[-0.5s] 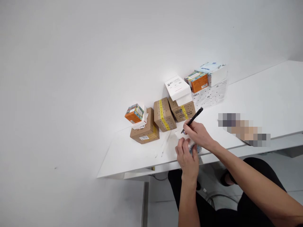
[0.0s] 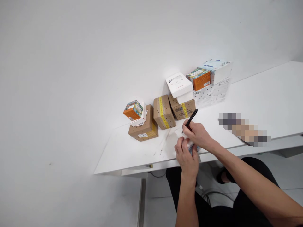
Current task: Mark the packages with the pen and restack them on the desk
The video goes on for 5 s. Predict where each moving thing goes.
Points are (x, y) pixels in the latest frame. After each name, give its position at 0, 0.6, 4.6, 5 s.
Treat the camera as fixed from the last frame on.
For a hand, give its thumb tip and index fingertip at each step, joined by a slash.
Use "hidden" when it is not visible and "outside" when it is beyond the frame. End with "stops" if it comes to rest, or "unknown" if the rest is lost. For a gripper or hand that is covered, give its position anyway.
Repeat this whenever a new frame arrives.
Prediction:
black pen: (190, 120) (214, 113) (207, 129) (207, 129)
smartphone with picture case: (243, 129) (243, 129) (206, 151) (242, 130)
right hand: (184, 127)/(185, 129) (200, 115)/(198, 121) (202, 139)/(185, 141) (235, 127)/(234, 122)

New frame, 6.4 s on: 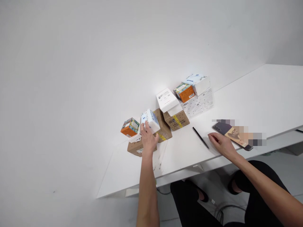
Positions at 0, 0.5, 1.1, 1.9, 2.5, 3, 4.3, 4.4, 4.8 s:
flat white power bank box: (167, 100) (167, 100) (167, 119) (188, 157) (182, 160) stops
left hand: (155, 132)/(146, 121) (155, 114)/(151, 110) (168, 137)/(162, 133) (187, 176)/(181, 169) (181, 178)/(170, 173) (186, 180)/(178, 175) (180, 176)/(178, 175) (180, 178)/(174, 176) (177, 178)/(169, 174)
right hand: (209, 136)/(208, 138) (209, 136)/(208, 138) (210, 136)/(209, 138) (211, 136)/(211, 138) (211, 136)/(211, 138) (210, 136)/(210, 138) (197, 145)/(195, 141) (197, 146)/(195, 142) (199, 151)/(196, 148)

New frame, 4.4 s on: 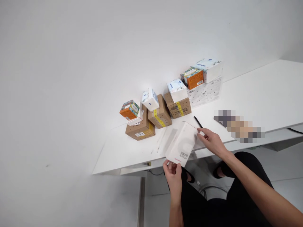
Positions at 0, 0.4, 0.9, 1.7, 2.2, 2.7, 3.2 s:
black pen: (200, 125) (200, 125) (200, 125) (213, 117) (198, 114) (193, 116) (192, 117)
flat white power bank box: (182, 144) (182, 144) (184, 149) (183, 143) (181, 138) stops
left hand: (177, 161)/(170, 159) (174, 161)/(166, 157) (174, 160)/(166, 153) (172, 156)/(169, 148) (171, 149)/(165, 142) stops
right hand: (198, 133)/(196, 130) (198, 138)/(196, 135) (201, 140)/(196, 137) (208, 122)/(211, 126) (190, 120)/(190, 122) (188, 121)/(188, 123) (187, 122)/(187, 124)

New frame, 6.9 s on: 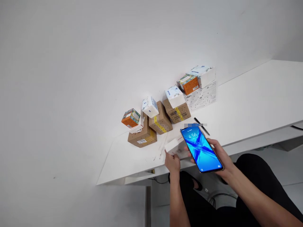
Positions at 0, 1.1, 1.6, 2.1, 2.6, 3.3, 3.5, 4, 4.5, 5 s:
smartphone with picture case: (202, 149) (240, 127) stops
flat white power bank box: hidden (179, 141) (136, 106) (144, 103) stops
white and blue tissue pack: (175, 96) (175, 96) (175, 96) (175, 96) (175, 95) (177, 142) (179, 148) (180, 146) (184, 144) (183, 143)
right hand: (203, 140)/(190, 140) (216, 134)/(214, 133) (208, 139)/(206, 139) (209, 138)/(207, 139) (210, 138)/(208, 139) (211, 138)/(209, 140) (210, 138)/(210, 140) (210, 138)/(210, 140) (209, 139)/(208, 140) (199, 143)/(195, 138)

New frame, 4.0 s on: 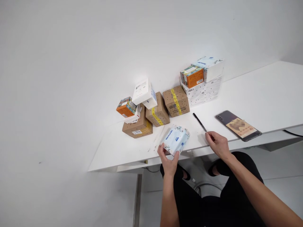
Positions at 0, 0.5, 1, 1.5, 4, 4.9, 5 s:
black pen: (200, 123) (200, 123) (200, 123) (200, 123) (200, 121) (192, 114) (188, 118)
white and blue tissue pack: (175, 140) (179, 138) (179, 137) (177, 134) hidden (183, 133) (183, 134)
left hand: (176, 151)/(162, 143) (162, 144)/(162, 137) (169, 145)/(164, 137) (160, 139)/(164, 135) unknown
right hand: (206, 134)/(206, 136) (206, 135)/(205, 137) (195, 139)/(192, 133) (196, 139)/(192, 134) (202, 124)/(204, 127) (183, 117)/(185, 119) (182, 119)/(184, 122)

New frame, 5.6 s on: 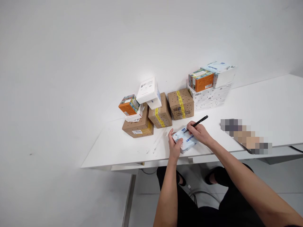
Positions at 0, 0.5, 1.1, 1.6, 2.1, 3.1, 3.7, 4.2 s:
black pen: (196, 124) (195, 124) (230, 118) (210, 129) (206, 132) stops
smartphone with picture case: (245, 136) (245, 136) (245, 136) (245, 136) (243, 134) (194, 155) (193, 153) (194, 151)
right hand: (188, 126)/(190, 131) (187, 126)/(189, 132) (213, 117)/(209, 123) (210, 130)/(214, 129) (233, 136)/(238, 130) (197, 144)/(184, 146) (196, 141)/(181, 143) (197, 140)/(183, 140)

